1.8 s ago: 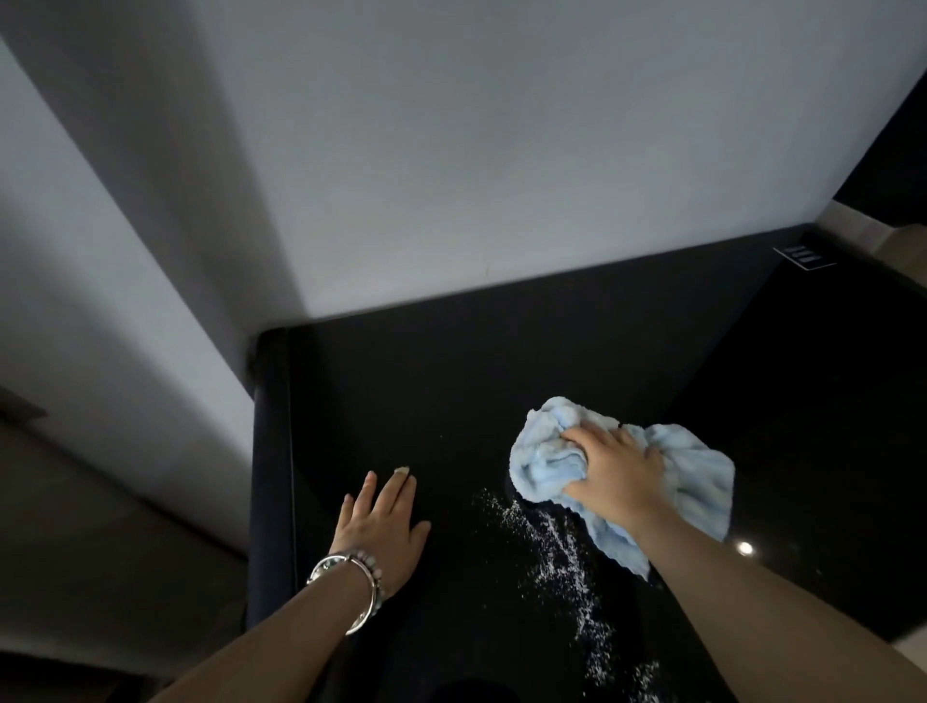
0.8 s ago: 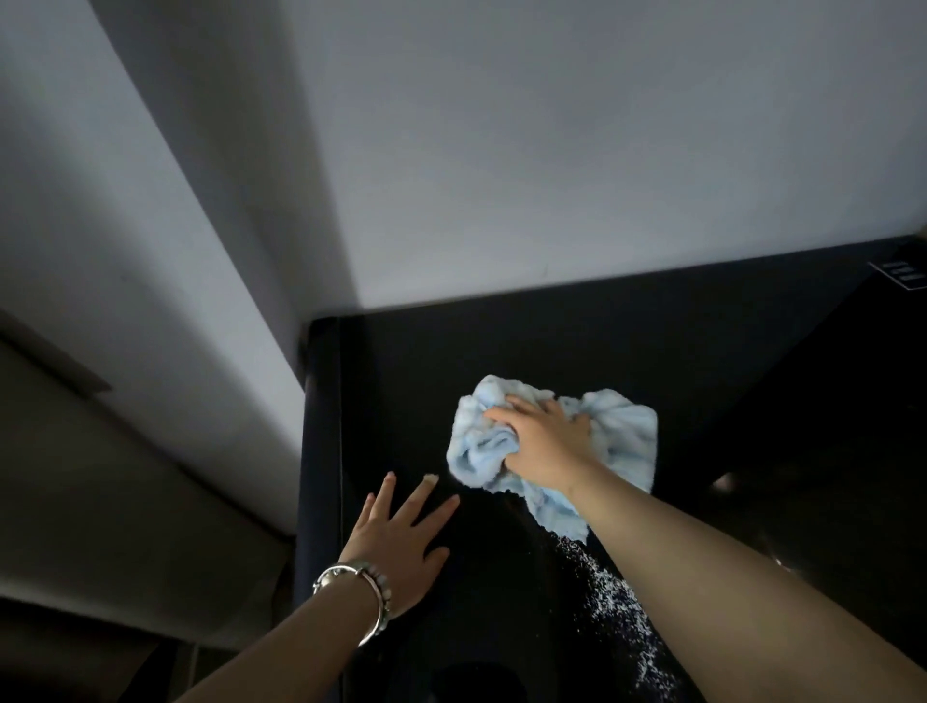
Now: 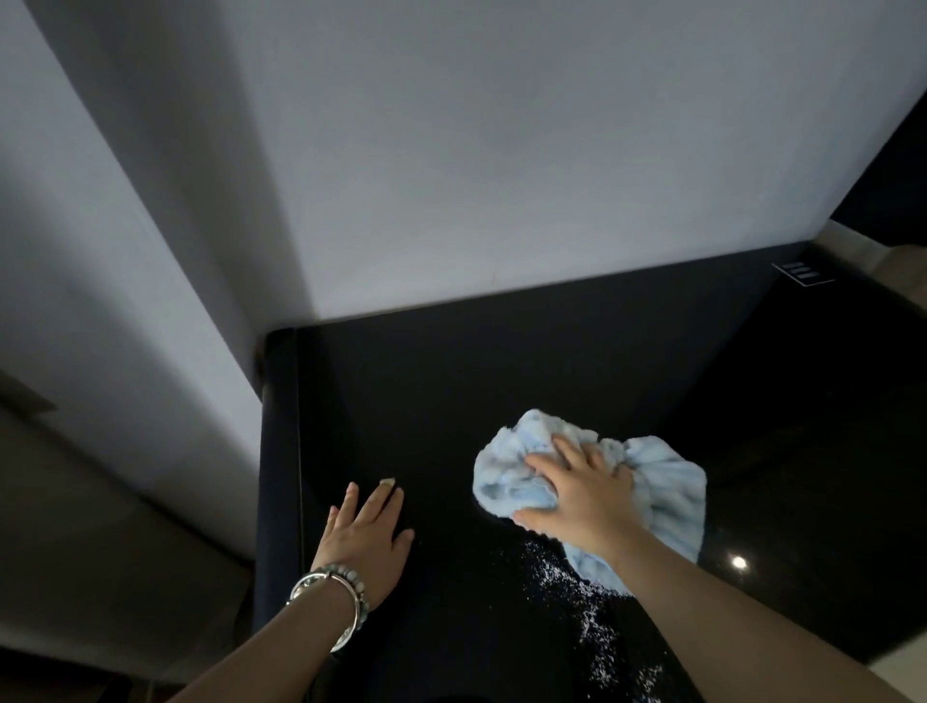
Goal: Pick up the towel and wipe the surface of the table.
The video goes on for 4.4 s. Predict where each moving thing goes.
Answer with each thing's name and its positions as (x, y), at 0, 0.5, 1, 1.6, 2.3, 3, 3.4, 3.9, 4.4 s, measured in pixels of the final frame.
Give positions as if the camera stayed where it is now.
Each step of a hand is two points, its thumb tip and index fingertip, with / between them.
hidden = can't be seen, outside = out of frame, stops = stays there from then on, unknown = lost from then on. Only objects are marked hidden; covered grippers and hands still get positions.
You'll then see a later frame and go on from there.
light blue striped towel: (591, 490) (616, 465) (422, 499) (407, 597) outside outside outside outside outside
left hand: (410, 518)/(397, 473) (401, 520)/(399, 474) (306, 530)/(292, 489) (300, 538)/(295, 501) (252, 668)/(266, 612) (229, 681)/(246, 637) outside/(219, 687) outside/(272, 646) (407, 687)/(401, 609)
right hand: (517, 511)/(521, 458) (550, 471)/(563, 423) (391, 514)/(364, 506) (363, 582)/(356, 526) outside/(431, 647) outside outside outside outside

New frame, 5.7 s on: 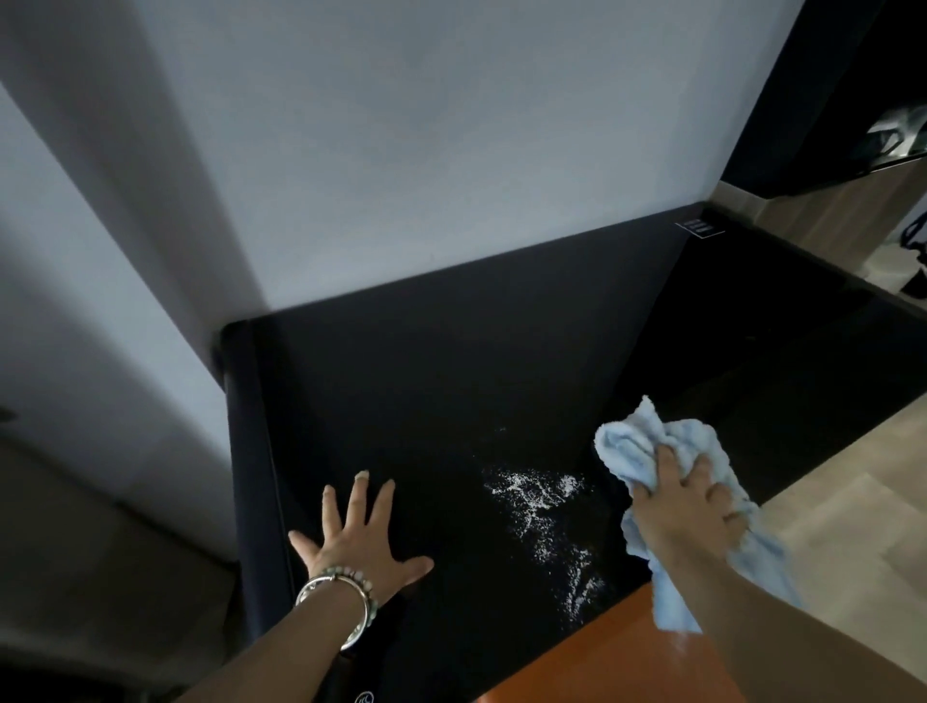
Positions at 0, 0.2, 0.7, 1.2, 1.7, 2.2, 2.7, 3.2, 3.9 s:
light blue striped towel: (685, 507) (679, 477) (584, 422) (680, 396) (571, 402) (634, 355) (537, 385) (553, 409) (482, 449)
left hand: (433, 555)/(387, 472) (441, 537)/(394, 443) (450, 531)/(394, 441) (453, 529)/(394, 438) (431, 427)/(402, 394) (446, 418)/(405, 386) (425, 412)/(409, 385) (404, 457)/(404, 430) (335, 503)/(336, 468)
right hand: (634, 478)/(669, 443) (626, 444)/(664, 414) (551, 402)/(540, 372) (639, 369)/(688, 353) (545, 386)/(538, 362) (609, 331)/(628, 325) (518, 383)/(495, 372) (543, 382)/(530, 345) (457, 438)/(417, 427)

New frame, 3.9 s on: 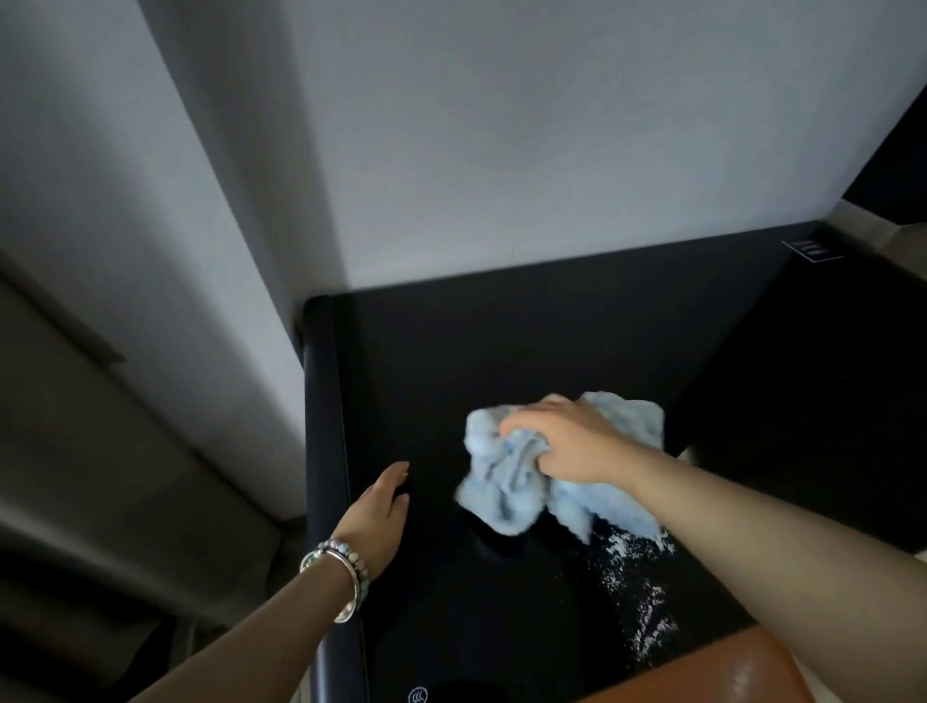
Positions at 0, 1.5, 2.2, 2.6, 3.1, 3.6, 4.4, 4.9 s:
light blue striped towel: (562, 464) (701, 588) (638, 583) (734, 672) (672, 641) (638, 603) (620, 467) (512, 534)
left hand: (404, 492)/(407, 457) (514, 562)/(501, 512) (493, 551)/(488, 506) (501, 555)/(490, 510) (507, 562)/(494, 510) (458, 558)/(457, 507) (413, 502)/(410, 465) (380, 523)/(387, 490)
right hand: (536, 448)/(495, 429) (645, 575)/(636, 568) (569, 572)/(567, 523) (685, 628)/(687, 574) (623, 600)/(631, 540) (577, 558)/(591, 510) (566, 436)/(584, 396) (445, 548)/(432, 508)

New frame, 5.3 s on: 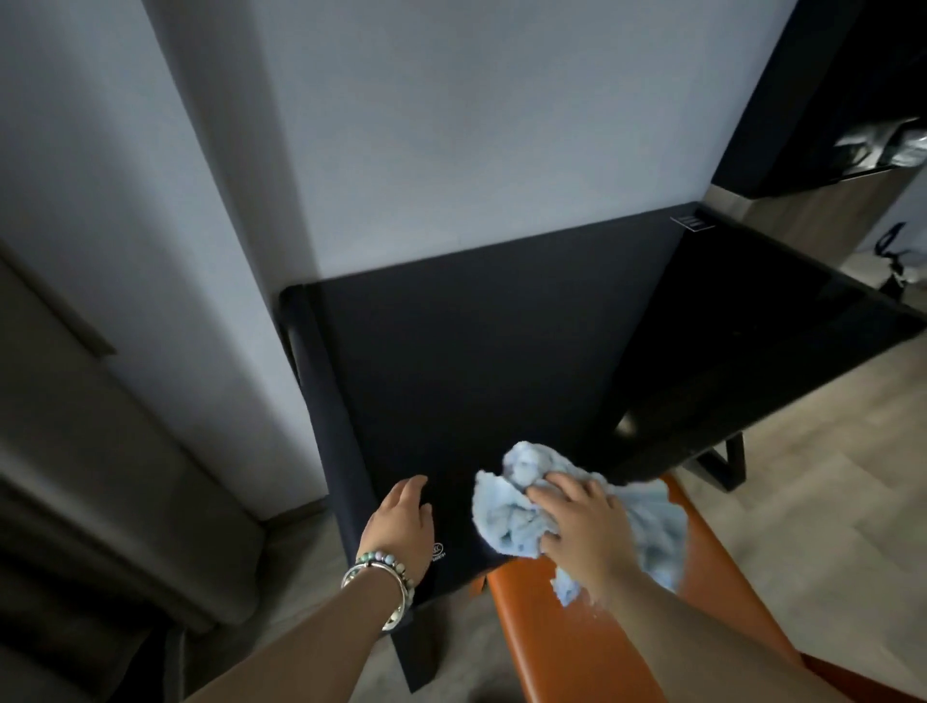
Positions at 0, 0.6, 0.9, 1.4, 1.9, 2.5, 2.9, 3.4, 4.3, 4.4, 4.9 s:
light blue striped towel: (577, 519) (480, 565) (575, 518) (688, 467) (452, 485) (326, 493) (322, 555) (307, 468) (310, 421) (320, 468) (347, 693)
left hand: (424, 495)/(422, 465) (392, 530)/(395, 498) (466, 525)/(456, 475) (445, 506)/(440, 460) (307, 513)/(312, 476) (294, 448)/(301, 444) (349, 492)/(329, 475) (345, 461)/(348, 425) (349, 423)/(348, 392) (364, 469)/(366, 431) (350, 655)/(370, 622)
right hand: (545, 570)/(530, 515) (425, 642)/(442, 547) (539, 527)/(541, 473) (678, 456)/(697, 428) (400, 467)/(394, 444) (305, 470)/(303, 428) (422, 456)/(417, 437) (414, 430)/(405, 411) (415, 428)/(409, 415) (444, 472)/(434, 458) (502, 576)/(484, 560)

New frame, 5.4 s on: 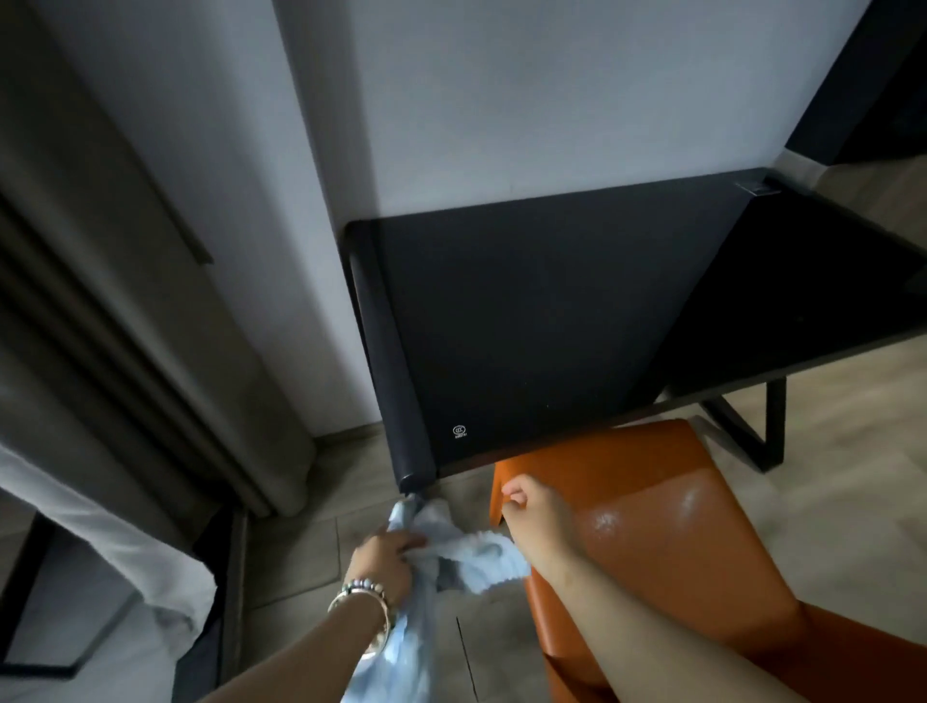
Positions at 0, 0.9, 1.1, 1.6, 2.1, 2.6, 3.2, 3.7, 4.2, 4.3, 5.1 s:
light blue striped towel: (423, 577) (672, 583) (812, 617) outside outside outside outside outside (909, 280) (897, 256) (813, 301)
left hand: (405, 551)/(420, 516) (701, 573)/(699, 496) (765, 530)/(780, 511) (834, 484)/(781, 447) outside/(925, 476) outside (883, 364)/(865, 366) (894, 373)/(859, 374) (886, 308)/(879, 304) (879, 303)/(865, 300) (817, 378)/(783, 387)
right hand: (513, 499)/(501, 488) (688, 485)/(654, 469) (871, 576)/(824, 520) outside outside outside (921, 366)/(894, 356) (909, 352)/(882, 342) (916, 272)/(914, 259) (897, 263)/(894, 248) (828, 290)/(809, 282)

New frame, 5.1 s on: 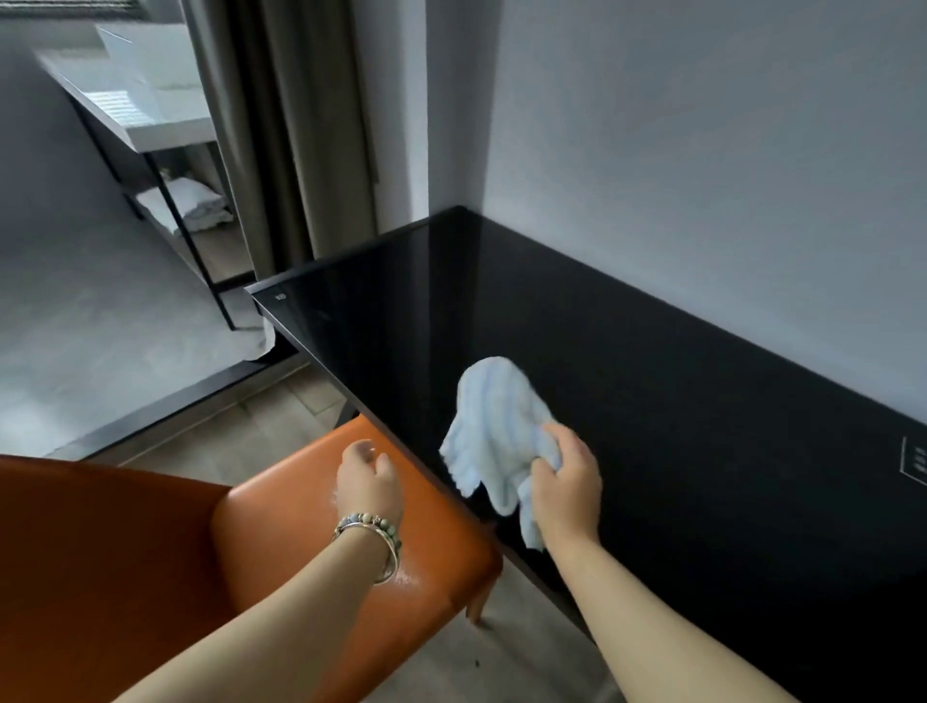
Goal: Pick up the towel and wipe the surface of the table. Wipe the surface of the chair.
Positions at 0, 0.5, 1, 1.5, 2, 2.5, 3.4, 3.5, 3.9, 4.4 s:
light blue striped towel: (500, 438) (507, 409) (553, 341) (635, 400) (330, 423) (247, 491) (303, 562) (278, 571) (243, 628) outside
orange leather chair: (282, 565) (282, 565) (282, 565) (282, 565) (282, 565) (282, 565) (282, 565) (282, 565) (282, 565) (245, 569)
left hand: (377, 452)/(368, 438) (349, 421)/(348, 416) (376, 394)/(370, 389) (405, 396)/(392, 373) (256, 454)/(246, 434) (201, 477)/(195, 492) (164, 531)/(167, 518) (118, 565)/(118, 540) (42, 632)/outside outside
right hand: (544, 459)/(531, 427) (496, 430)/(484, 437) (564, 385)/(565, 362) (597, 437)/(606, 434) (371, 439)/(362, 432) (278, 484)/(284, 466) (280, 492)/(316, 477) (256, 507)/(283, 491) (205, 560)/(232, 538) (174, 631)/(219, 606)

